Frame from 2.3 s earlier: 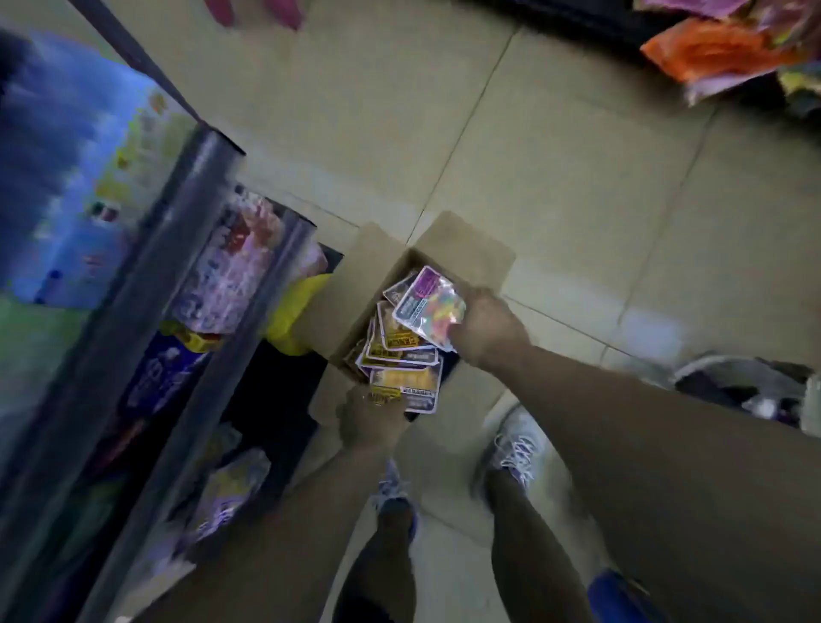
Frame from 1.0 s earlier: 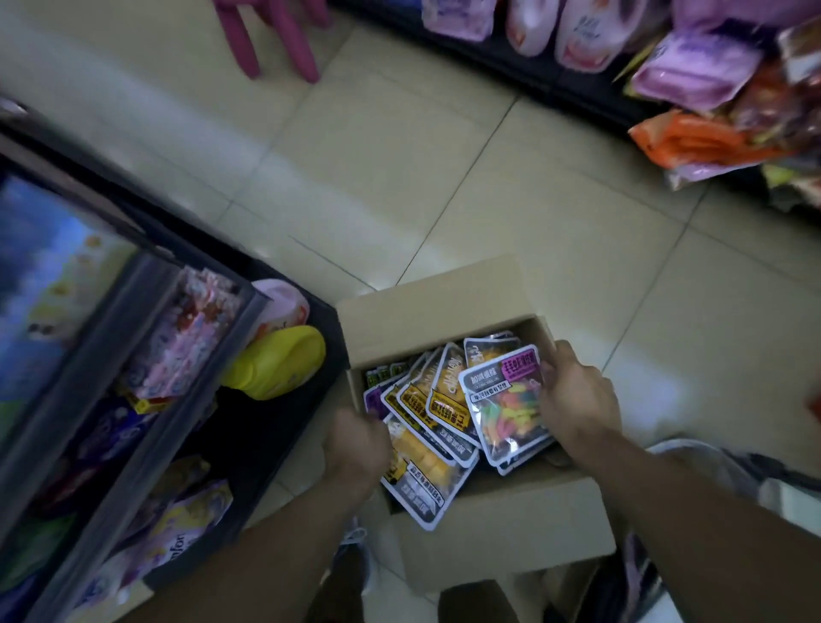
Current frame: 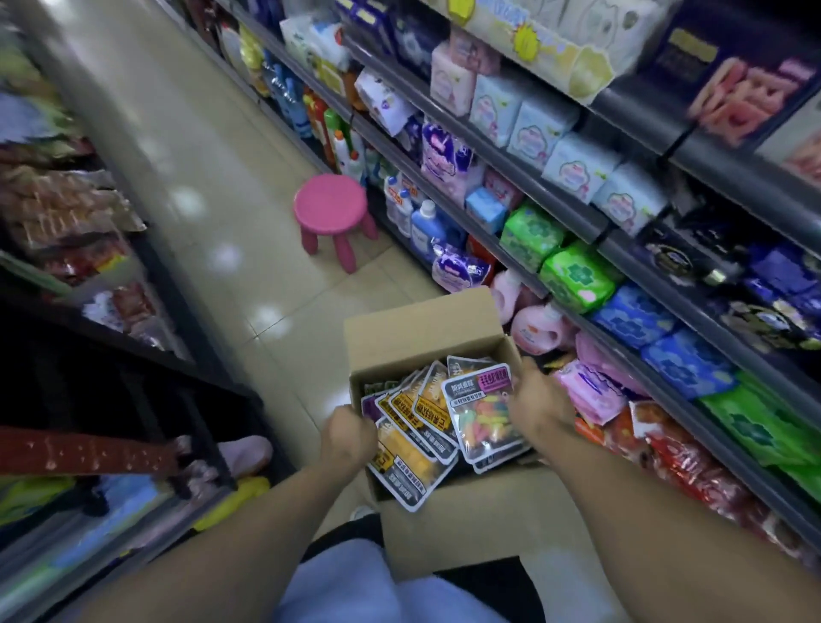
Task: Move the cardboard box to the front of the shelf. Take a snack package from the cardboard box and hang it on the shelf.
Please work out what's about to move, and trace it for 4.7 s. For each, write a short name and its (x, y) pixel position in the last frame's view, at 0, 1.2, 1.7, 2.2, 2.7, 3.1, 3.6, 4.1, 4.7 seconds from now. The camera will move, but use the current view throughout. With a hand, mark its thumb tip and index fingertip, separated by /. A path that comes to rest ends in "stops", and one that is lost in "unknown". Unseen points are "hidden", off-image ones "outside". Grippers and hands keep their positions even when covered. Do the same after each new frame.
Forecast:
open cardboard box: (440, 417) (226, 199) (164, 186) (157, 200) (194, 239) (210, 272) (194, 269) (180, 265) (179, 264)
gummy worm packet with purple label: (484, 412) (241, 183) (172, 165) (159, 185) (194, 227) (209, 262) (192, 262) (181, 259) (185, 260)
left hand: (362, 423)/(369, 434) (214, 257)/(218, 252) (177, 241)/(186, 240) (179, 250)/(185, 243) (222, 276)/(222, 269) (225, 303)/(233, 300) (211, 302)/(215, 299) (196, 294)/(200, 294) (207, 269)/(184, 283)
right hand: (517, 389)/(522, 374) (229, 148)/(217, 150) (147, 139)/(142, 145) (132, 170)/(127, 171) (177, 223)/(168, 221) (197, 263)/(189, 258) (176, 259)/(170, 256) (171, 250)/(150, 252) (210, 283)/(176, 295)

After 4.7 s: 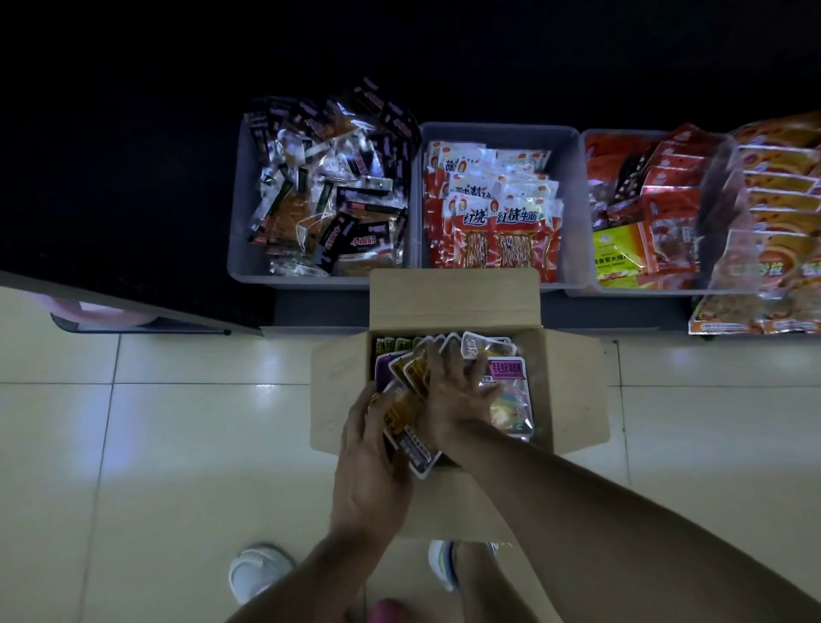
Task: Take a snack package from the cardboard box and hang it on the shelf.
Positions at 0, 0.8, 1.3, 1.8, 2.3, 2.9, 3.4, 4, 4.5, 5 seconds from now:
gummy worm packet with purple label: (500, 398) (503, 394) (475, 393) (460, 419) (403, 441) (396, 429) hidden hidden hidden hidden
gummy worm packet with purple label: hidden hidden hidden hidden (471, 432) (474, 449) hidden hidden hidden hidden
left hand: (399, 449)/(391, 386) (408, 379)/(393, 375) (481, 383)/(430, 351) (452, 390)/(432, 372) (401, 423)/(397, 397) (394, 390)/(387, 382) unknown
right hand: (416, 412)/(432, 337) (465, 433)/(460, 357) (462, 439)/(477, 369) (479, 407)/(511, 345) (474, 426)/(447, 332) (464, 421)/(457, 365) unknown

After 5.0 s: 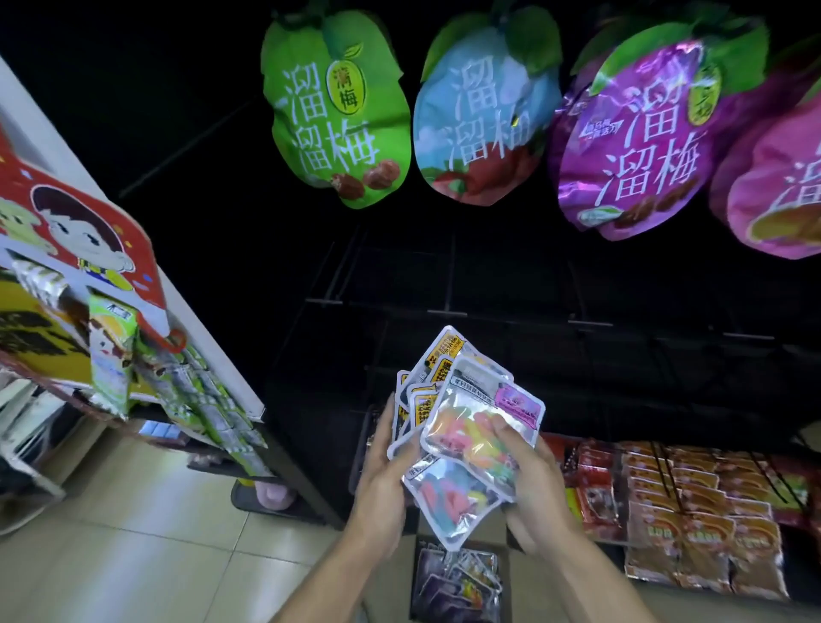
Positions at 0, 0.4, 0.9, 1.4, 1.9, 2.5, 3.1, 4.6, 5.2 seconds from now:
gummy worm packet with purple label: (482, 428) (451, 405) (421, 416) (411, 405) (395, 405) (416, 405) (329, 354) (336, 328) (361, 262)
gummy worm packet with purple label: (452, 496) (424, 466) (399, 475) (376, 469) (386, 480) (394, 479) (355, 500) (352, 479) (349, 469)
mango candy packet with yellow label: hidden hidden hidden hidden hidden hidden (345, 451) (342, 427) (339, 415)
left hand: (442, 441)/(413, 393) (428, 429)/(403, 384) (399, 429)/(349, 371) (372, 442)/(362, 413) (382, 451)/(338, 393) (398, 454)/(385, 420) (365, 482)/(350, 449) (357, 465)/(345, 436) (355, 451)/(341, 424)
right hand: (487, 424)/(482, 414) (462, 397)/(454, 395) (431, 412)/(435, 411) (432, 393)/(423, 397) (416, 380)/(417, 398) (434, 393)/(437, 396) (348, 339)/(344, 346) (356, 312)/(349, 313) (385, 266)/(400, 269)

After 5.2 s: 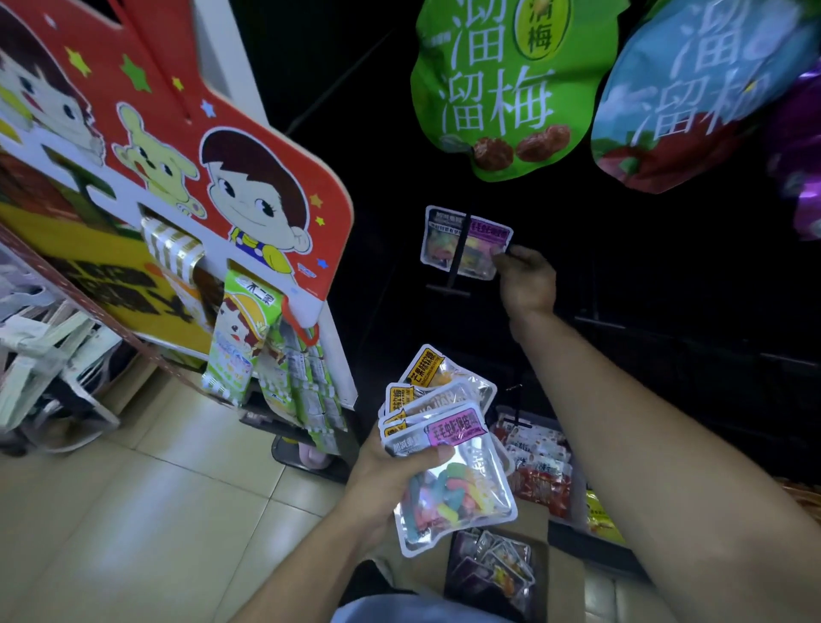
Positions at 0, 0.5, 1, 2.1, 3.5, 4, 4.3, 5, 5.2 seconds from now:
gummy worm packet with purple label: (450, 479) (497, 476) (549, 486) (448, 322) (465, 254) stops
mango candy packet with yellow label: (434, 414) (486, 405) (511, 465) (446, 501) (469, 463) (645, 533) (655, 496) (619, 419) (611, 400)
mango candy packet with yellow label: hidden hidden hidden hidden (463, 395) (595, 448) (602, 500) (566, 473) (521, 453)
left hand: (458, 461)/(431, 421) (513, 453)/(485, 413) (520, 439)/(509, 422) (443, 475)/(432, 449) (467, 434)/(460, 408) (624, 494)/(605, 462) (621, 482)/(567, 452) (572, 482)/(542, 435) (528, 469)/(505, 434)
right hand: (490, 250)/(503, 254) (504, 441)/(534, 428) (580, 445)/(583, 455) (477, 304)/(478, 315) (480, 408)/(493, 392) (632, 531)/(597, 422) (635, 478)/(624, 434) (612, 405)/(613, 389) (617, 406)/(608, 373)

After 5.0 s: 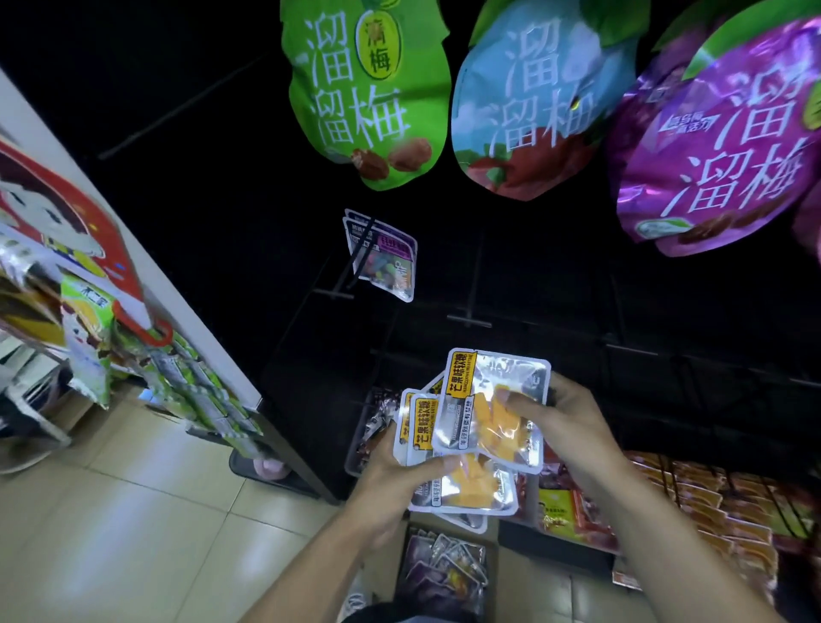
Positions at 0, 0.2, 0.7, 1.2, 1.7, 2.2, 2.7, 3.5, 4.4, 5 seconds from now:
mango candy packet with yellow label: (493, 410) (483, 390) (457, 354) (452, 342) (469, 271) (469, 253) stops
mango candy packet with yellow label: (459, 465) (422, 447) (404, 436) (403, 438) (401, 429) (416, 419) (501, 394) (459, 344) (471, 276) (474, 276)
mango candy packet with yellow label: hidden hidden hidden hidden hidden hidden (430, 438) (406, 443) (393, 431) (396, 413)
mango candy packet with yellow label: hidden hidden hidden hidden hidden hidden (442, 375) (431, 400) (416, 385) (419, 368)
left hand: (459, 473)/(443, 430) (426, 463)/(413, 431) (407, 450)/(400, 420) (409, 455)/(401, 420) (403, 447)/(397, 414) (416, 438)/(411, 401) (429, 430)/(429, 409) (406, 433)/(406, 412) (396, 420)/(395, 401) (392, 411)/(394, 393)
right hand: (497, 398)/(501, 383) (498, 398)/(500, 368) (478, 347)/(479, 336) (480, 337)/(479, 327) (498, 269)/(485, 273) (420, 387)/(429, 367) (507, 379)/(521, 371) (480, 350)/(497, 351) (498, 281)/(512, 281) (494, 262)/(533, 239)

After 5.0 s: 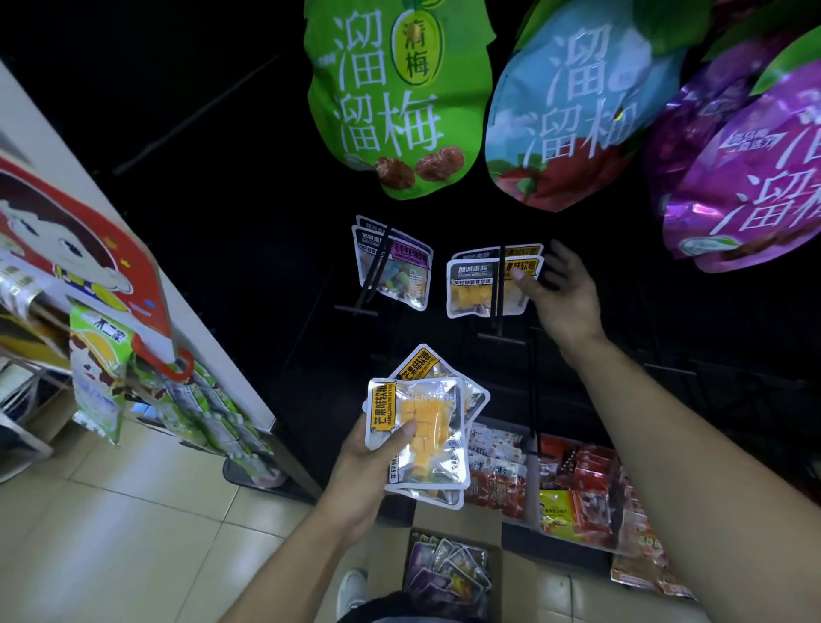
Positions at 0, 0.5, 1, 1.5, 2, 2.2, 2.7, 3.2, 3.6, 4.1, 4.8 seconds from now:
mango candy packet with yellow label: (418, 432) (458, 454) (509, 432) (492, 408) (485, 366) (489, 368) (494, 311) (490, 293) stops
mango candy packet with yellow label: (439, 383) (458, 383) (454, 445) (420, 452) (421, 448) (419, 447) (423, 434) (433, 432) (516, 392) (490, 363) (494, 310)
mango candy packet with yellow label: hidden hidden (456, 510) (433, 507) (427, 503) (427, 501) (429, 488) (435, 490) (427, 437) (426, 439) (432, 449)
left hand: (413, 429)/(413, 409) (450, 446)/(445, 422) (466, 460)/(454, 424) (441, 476)/(426, 430) (428, 472)/(421, 431) (429, 471)/(419, 428) (431, 457)/(424, 416) (442, 464)/(438, 420) (428, 463)/(418, 414) (423, 457)/(414, 424) (426, 450)/(427, 424)
right hand: (513, 272)/(550, 247) (451, 439)/(463, 404) (516, 418)/(512, 398) (506, 404)/(504, 378) (505, 362)/(509, 349) (510, 365)/(514, 350) (509, 314)/(517, 317) (441, 419)/(455, 396) (524, 396)/(526, 375) (503, 353)/(504, 339) (508, 315)/(531, 321)

